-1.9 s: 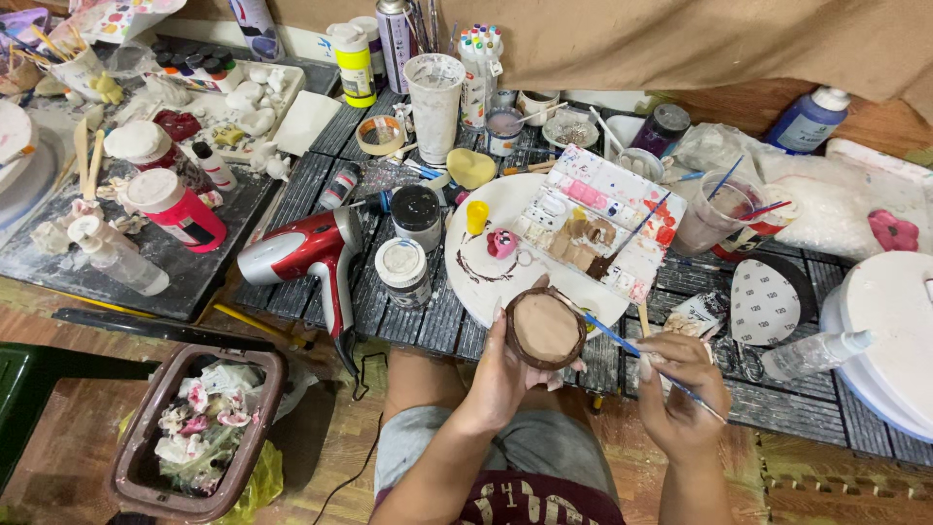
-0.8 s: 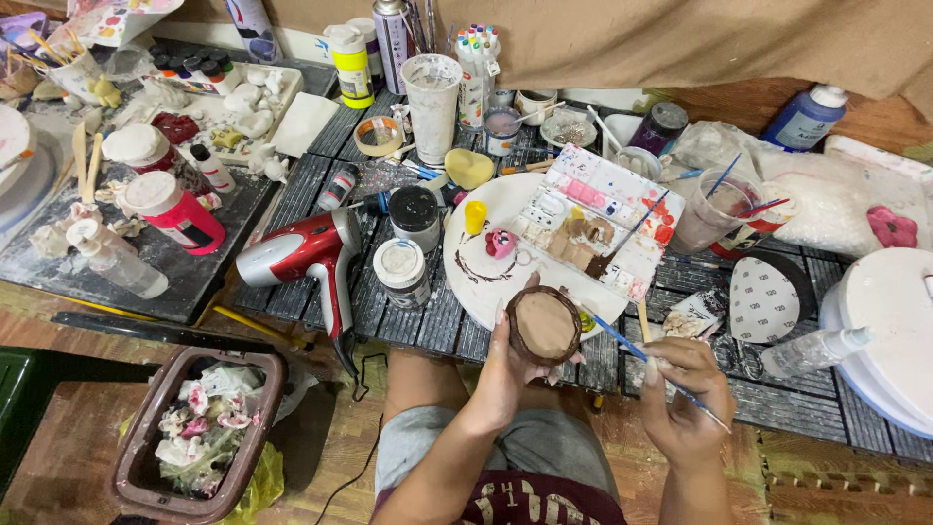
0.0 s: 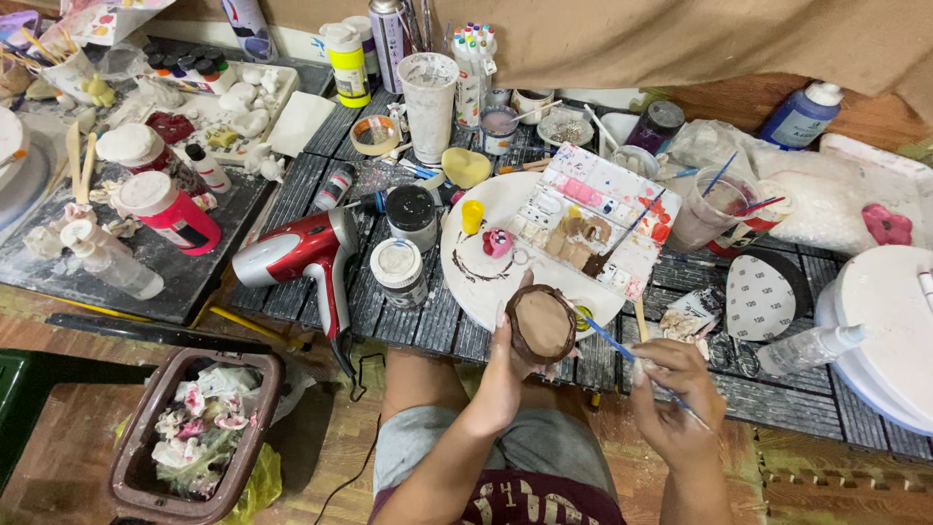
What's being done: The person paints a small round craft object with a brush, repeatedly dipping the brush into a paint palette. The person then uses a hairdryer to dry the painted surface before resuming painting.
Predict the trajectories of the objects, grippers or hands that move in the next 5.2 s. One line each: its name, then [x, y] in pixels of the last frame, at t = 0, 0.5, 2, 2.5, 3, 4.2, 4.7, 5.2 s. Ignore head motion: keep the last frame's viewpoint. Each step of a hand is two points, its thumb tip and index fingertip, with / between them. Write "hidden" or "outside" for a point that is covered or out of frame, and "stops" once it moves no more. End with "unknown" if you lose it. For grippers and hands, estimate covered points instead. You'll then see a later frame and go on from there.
round tan craft piece with brown rim: [541, 324] [540, 323] [543, 325] [544, 323] [546, 325] [556, 335] [554, 335] [548, 336]
blue-handled paintbrush: [634, 360] [647, 366] [636, 376] [637, 375] [642, 380] [671, 388] [664, 396] [676, 384]
left hand: [497, 314]/[528, 283] [502, 318]/[525, 285] [517, 327]/[528, 282] [516, 328]/[523, 280] [519, 332]/[527, 281] [532, 349]/[557, 296] [527, 346]/[553, 294] [518, 342]/[543, 295]
right hand: [636, 371]/[657, 374] [646, 370]/[666, 374] [632, 382]/[652, 386] [634, 382]/[656, 384] [635, 382]/[656, 387] [666, 385]/[690, 384] [658, 404]/[681, 399] [669, 378]/[690, 380]

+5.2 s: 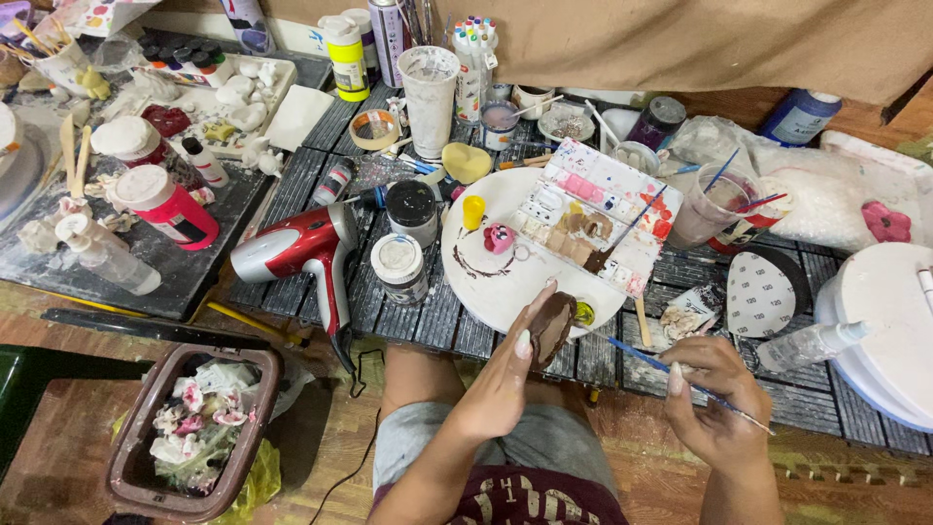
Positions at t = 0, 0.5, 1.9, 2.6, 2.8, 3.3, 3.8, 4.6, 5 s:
round tan craft piece with brown rim: [551, 328] [550, 325] [505, 293] [503, 291] [504, 288] [517, 298] [524, 302] [533, 333] [540, 342]
blue-handled paintbrush: [678, 376] [668, 385] [645, 284] [653, 288] [667, 289] [686, 294] [655, 305] [650, 306] [655, 325]
left hand: [522, 334]/[546, 287] [517, 332]/[545, 285] [465, 286]/[505, 269] [467, 288]/[503, 269] [469, 287]/[504, 267] [473, 294]/[511, 273] [481, 295]/[517, 267] [498, 296]/[567, 313] [511, 298]/[579, 330]
right hand: [671, 371]/[692, 373] [651, 385]/[682, 386] [646, 282]/[654, 282] [653, 288]/[661, 286] [676, 284]/[682, 287] [721, 304]/[713, 304] [692, 318]/[679, 311] [668, 302]/[682, 308] [642, 321]/[655, 319]

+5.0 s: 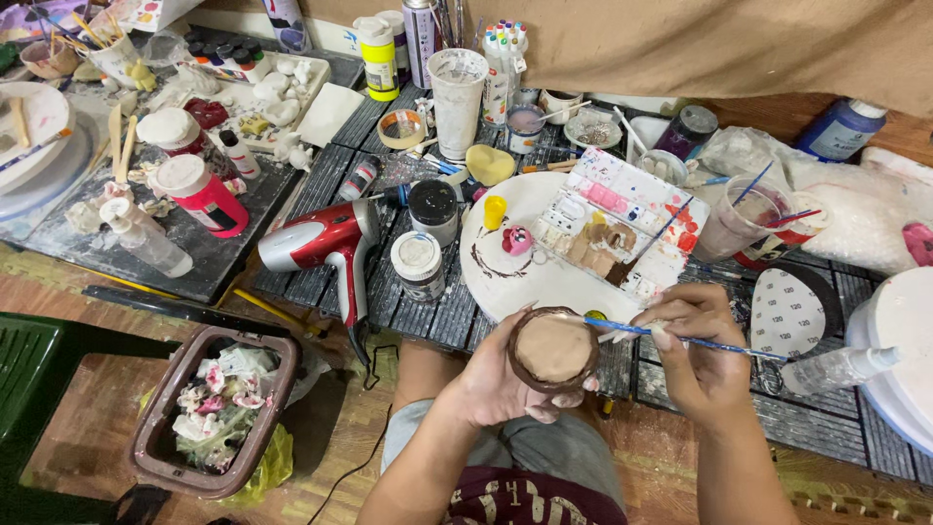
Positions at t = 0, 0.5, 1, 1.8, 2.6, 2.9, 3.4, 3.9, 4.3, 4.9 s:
round tan craft piece with brown rim: [553, 349] [561, 350] [562, 349] [563, 343] [567, 340] [568, 338] stops
blue-handled paintbrush: [671, 337] [662, 346] [663, 348] [656, 359] [666, 358] [666, 359] [656, 362] [671, 355] [669, 361] [659, 364]
left hand: [525, 303]/[592, 339] [531, 306]/[599, 340] [528, 305]/[596, 333] [524, 305]/[589, 315] [528, 307]/[595, 321] [527, 305]/[594, 318] [526, 307]/[586, 302] [525, 307]/[587, 311] [525, 316]/[576, 306] [526, 318]/[572, 311]
right hand: [657, 332]/[671, 331] [660, 342]/[674, 338] [652, 344]/[665, 342] [652, 352]/[670, 349] [661, 350]/[674, 353] [663, 352]/[680, 358] [654, 356]/[671, 361] [672, 352]/[693, 359] [664, 352]/[682, 359] [654, 358]/[670, 364]

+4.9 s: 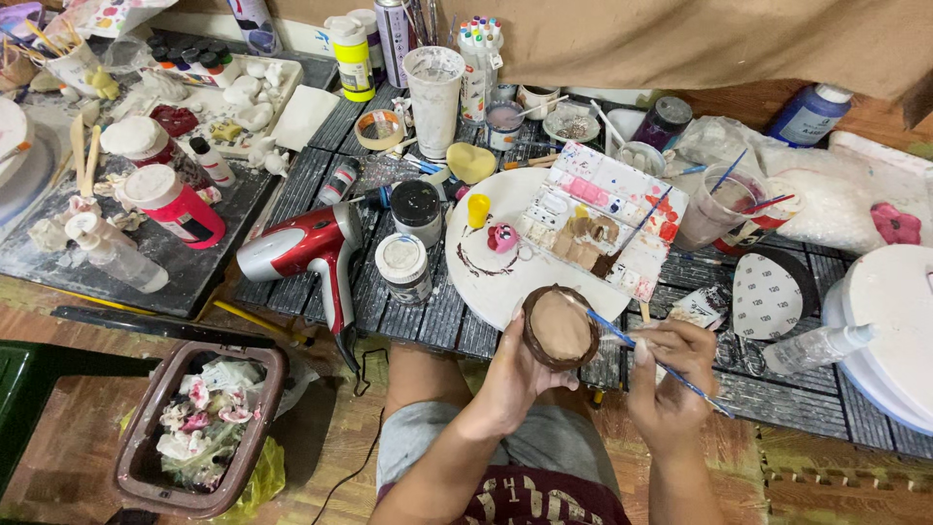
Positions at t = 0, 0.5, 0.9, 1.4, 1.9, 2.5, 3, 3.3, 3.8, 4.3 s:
round tan craft piece with brown rim: [560, 327] [559, 324] [559, 323] [548, 310] [522, 294] [504, 286] [510, 290] [508, 290] [515, 313] [530, 321]
blue-handled paintbrush: [647, 354] [661, 356] [653, 355] [709, 355] [726, 326] [655, 289] [663, 275] [669, 257] [701, 279] [668, 302]
left hand: [515, 315]/[560, 306] [515, 315]/[560, 304] [517, 315]/[565, 304] [508, 307]/[545, 291] [486, 293]/[518, 263] [473, 286]/[501, 259] [472, 283]/[521, 266] [469, 276]/[525, 271] [476, 281]/[534, 270] [488, 291]/[553, 299]
right hand: [642, 348]/[658, 353] [651, 344]/[665, 353] [647, 348]/[661, 354] [715, 349]/[729, 363] [736, 331]/[746, 336] [656, 284]/[655, 286] [668, 269]/[667, 277] [677, 243]/[673, 258] [714, 270]/[706, 286] [661, 290]/[680, 294]

